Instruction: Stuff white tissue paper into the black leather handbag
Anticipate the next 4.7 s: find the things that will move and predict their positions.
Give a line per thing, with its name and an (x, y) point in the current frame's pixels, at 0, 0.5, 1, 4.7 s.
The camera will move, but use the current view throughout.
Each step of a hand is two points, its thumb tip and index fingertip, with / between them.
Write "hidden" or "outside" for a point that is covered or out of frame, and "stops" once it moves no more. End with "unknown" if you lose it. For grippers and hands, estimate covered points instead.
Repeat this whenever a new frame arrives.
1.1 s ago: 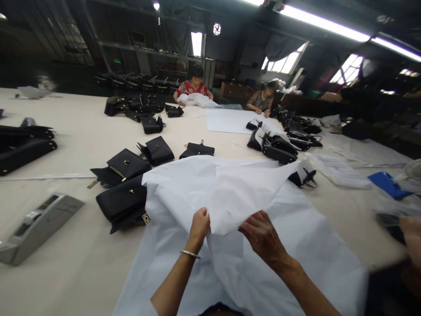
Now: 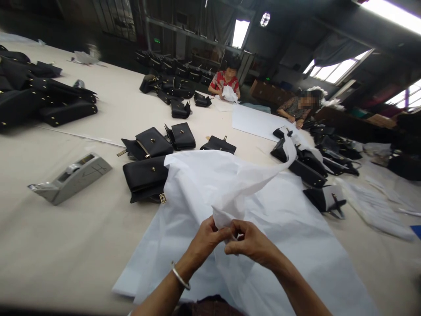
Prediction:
white tissue paper sheet: (236, 206) (231, 195) (231, 199) (274, 191)
left hand: (233, 231)/(232, 225) (220, 224)/(213, 225) (227, 217)/(225, 210) (229, 264)/(226, 246)
right hand: (226, 249)/(235, 240) (244, 211)/(242, 220) (220, 221)/(217, 223) unknown

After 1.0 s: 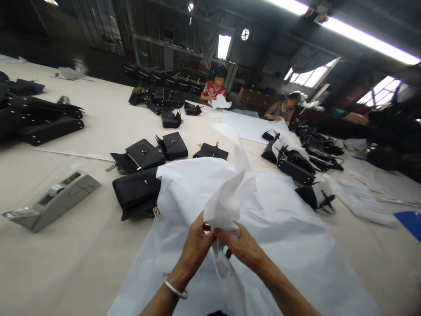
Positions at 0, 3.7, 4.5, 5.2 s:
white tissue paper sheet: (225, 206) (268, 193) (184, 212) (176, 228)
left hand: (222, 225)/(220, 219) (230, 275)/(226, 256) (157, 234)/(171, 222) (118, 225)/(127, 218)

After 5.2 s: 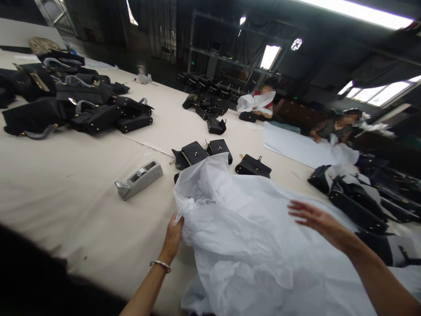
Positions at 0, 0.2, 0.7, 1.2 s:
white tissue paper sheet: (230, 233) (230, 230) (222, 201) (245, 196)
left hand: (186, 214)/(186, 209) (193, 214)/(193, 208) (204, 176)/(206, 177) (242, 215)/(234, 198)
right hand: (300, 212)/(291, 203) (259, 179)/(259, 178) (216, 240)/(224, 204) (261, 192)/(249, 192)

